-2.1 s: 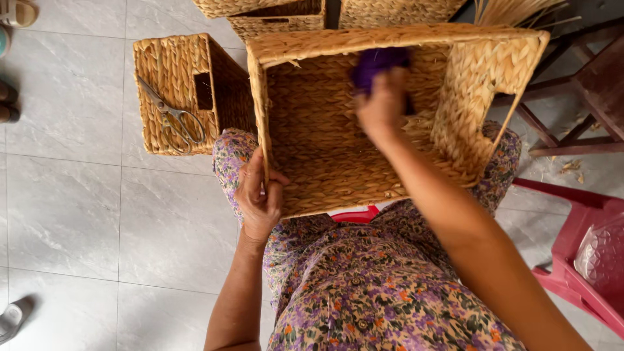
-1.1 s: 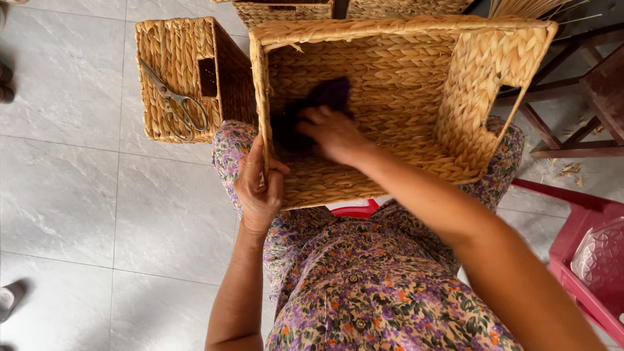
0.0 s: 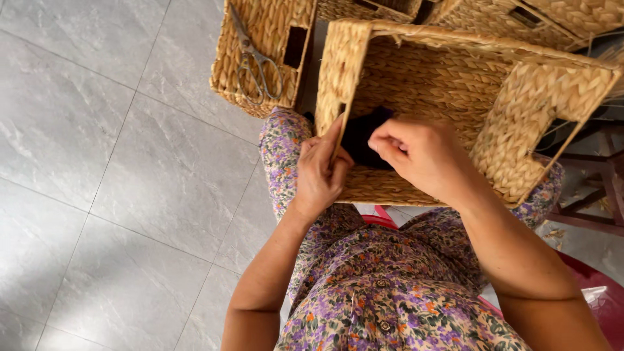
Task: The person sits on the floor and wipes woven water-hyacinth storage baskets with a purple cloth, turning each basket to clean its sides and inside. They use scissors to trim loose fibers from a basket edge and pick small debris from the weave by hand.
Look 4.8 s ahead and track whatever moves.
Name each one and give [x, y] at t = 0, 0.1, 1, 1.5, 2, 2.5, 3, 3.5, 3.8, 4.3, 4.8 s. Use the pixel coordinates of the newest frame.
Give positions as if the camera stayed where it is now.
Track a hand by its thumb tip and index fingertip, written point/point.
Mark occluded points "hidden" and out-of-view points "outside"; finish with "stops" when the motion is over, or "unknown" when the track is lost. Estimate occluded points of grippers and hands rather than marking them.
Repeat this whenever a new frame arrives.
large woven water-hyacinth basket: [449, 117] [455, 115] [454, 119] [435, 119] [454, 124] [452, 117] [446, 117] [409, 117] [433, 109] [451, 118] [456, 115]
metal scissors: [251, 53] [251, 53] [241, 39] [489, 69] [480, 59] [469, 48] [466, 69] [236, 31] [421, 37] [483, 54] [481, 42]
left hand: [337, 162]/[341, 120] [342, 157]/[345, 131] [347, 159]/[350, 145] [326, 163]/[330, 124] [326, 161]/[333, 123] [328, 161]/[332, 122] [341, 155]/[338, 124] [349, 145]/[346, 114] [339, 158]/[335, 123] [331, 161]/[336, 122] [332, 159]/[336, 120]
right hand: [371, 148]/[375, 135] [332, 130]/[331, 119] [245, 58]/[246, 46] [493, 106]/[450, 42] [480, 78]/[462, 47] [467, 61]/[444, 42] [469, 75]/[432, 52] [245, 48]/[235, 18] [445, 70]/[397, 20] [492, 69]/[469, 44] [481, 64]/[462, 36]

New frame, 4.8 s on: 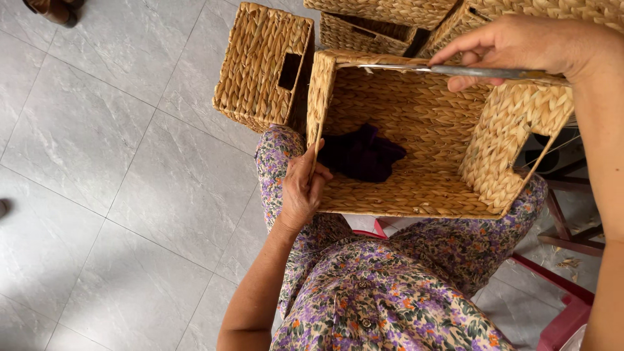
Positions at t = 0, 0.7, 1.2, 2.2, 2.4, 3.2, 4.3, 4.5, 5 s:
metal scissors: [453, 70] [397, 125] [341, 170] [328, 163] [328, 170] [326, 160] [324, 161] [324, 159] [327, 155]
left hand: [316, 175]/[317, 139] [307, 177]/[313, 142] [299, 178]/[304, 146] [299, 175]/[305, 145] [299, 172]/[305, 145] [300, 178]/[308, 148] stops
right hand: [454, 90]/[439, 64] [406, 128]/[393, 116] [334, 182]/[327, 170] [322, 166]/[314, 155] [320, 170]/[312, 159] [320, 163]/[313, 152] [317, 163]/[311, 153] [318, 160]/[311, 148] [322, 152]/[311, 142]

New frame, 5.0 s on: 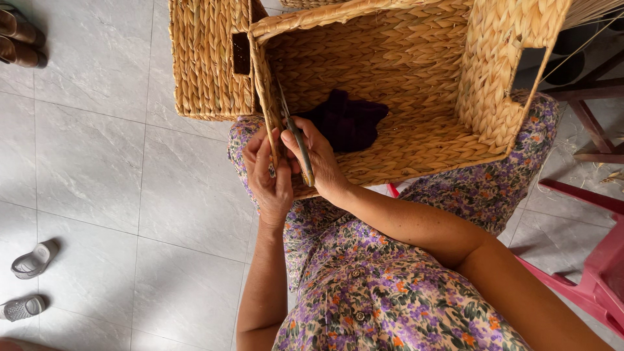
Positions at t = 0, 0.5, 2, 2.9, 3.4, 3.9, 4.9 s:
large woven water-hyacinth basket: [403, 85] [401, 86] [401, 85] [398, 84] [386, 78] [387, 81] [381, 82]
purple cloth: [343, 122] [343, 122] [343, 122] [343, 122] [343, 122] [322, 133] [312, 140]
metal scissors: [295, 134] [296, 137] [298, 135] [180, 38] [216, 46] stops
left hand: [277, 160]/[276, 132] [285, 167]/[285, 135] [283, 164]/[284, 129] [299, 152]/[299, 139] [297, 154]/[297, 140] [285, 155]/[288, 129] [280, 156]/[282, 126]
right hand: [288, 133]/[281, 123] [289, 148]/[288, 133] [290, 139]/[282, 132] [188, 72]/[188, 49] [179, 107]/[166, 83] [331, 137]/[321, 116] [310, 157]/[296, 148]

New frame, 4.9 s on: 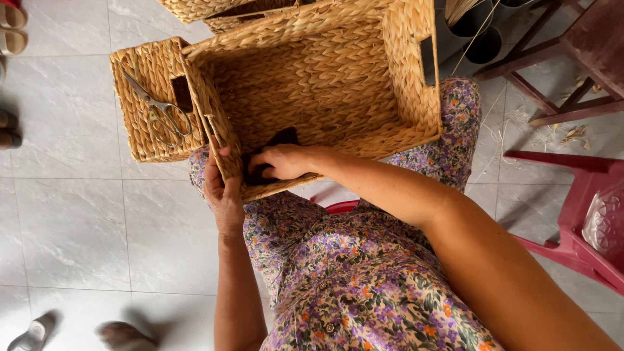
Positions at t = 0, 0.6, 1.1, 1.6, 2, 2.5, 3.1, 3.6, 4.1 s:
large woven water-hyacinth basket: [312, 90] [301, 78] [260, 116] [321, 113] [325, 105] [332, 96] [334, 101] [339, 100] [334, 96]
purple cloth: [268, 158] [358, 128] [311, 176] [308, 166] [303, 160] [316, 139] [319, 142] [365, 119] [359, 116]
left hand: [233, 179]/[227, 149] [197, 160]/[190, 116] [146, 117]/[153, 60] [184, 91]/[107, 26] [264, 173]/[234, 132] [285, 187]/[258, 159] [283, 186]/[256, 155] [286, 189]/[260, 152] [285, 186]/[256, 149]
right hand: [270, 175]/[256, 169] [379, 137]/[363, 121] [328, 199]/[309, 175] [315, 185]/[308, 164] [292, 182]/[278, 160] [305, 153]/[301, 137] [305, 162]/[295, 144] [373, 141]/[366, 131] [372, 130]/[366, 111]

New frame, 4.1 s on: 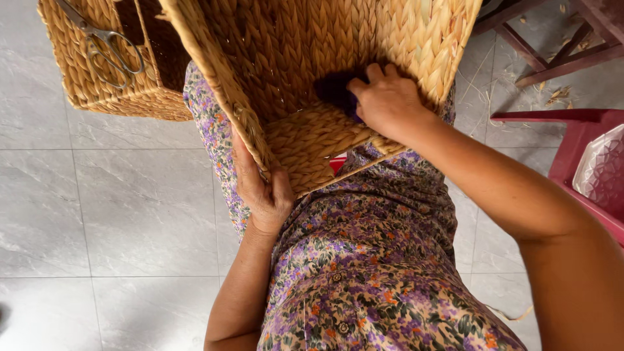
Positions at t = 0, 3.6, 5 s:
large woven water-hyacinth basket: [322, 66] [374, 53] [360, 66]
purple cloth: [349, 91] [405, 68] [405, 68]
left hand: [267, 170]/[234, 126] [191, 23]/outside [289, 159]/[279, 138]
right hand: [360, 110]/[353, 89] [274, 110]/[264, 102] [277, 121]/[264, 120]

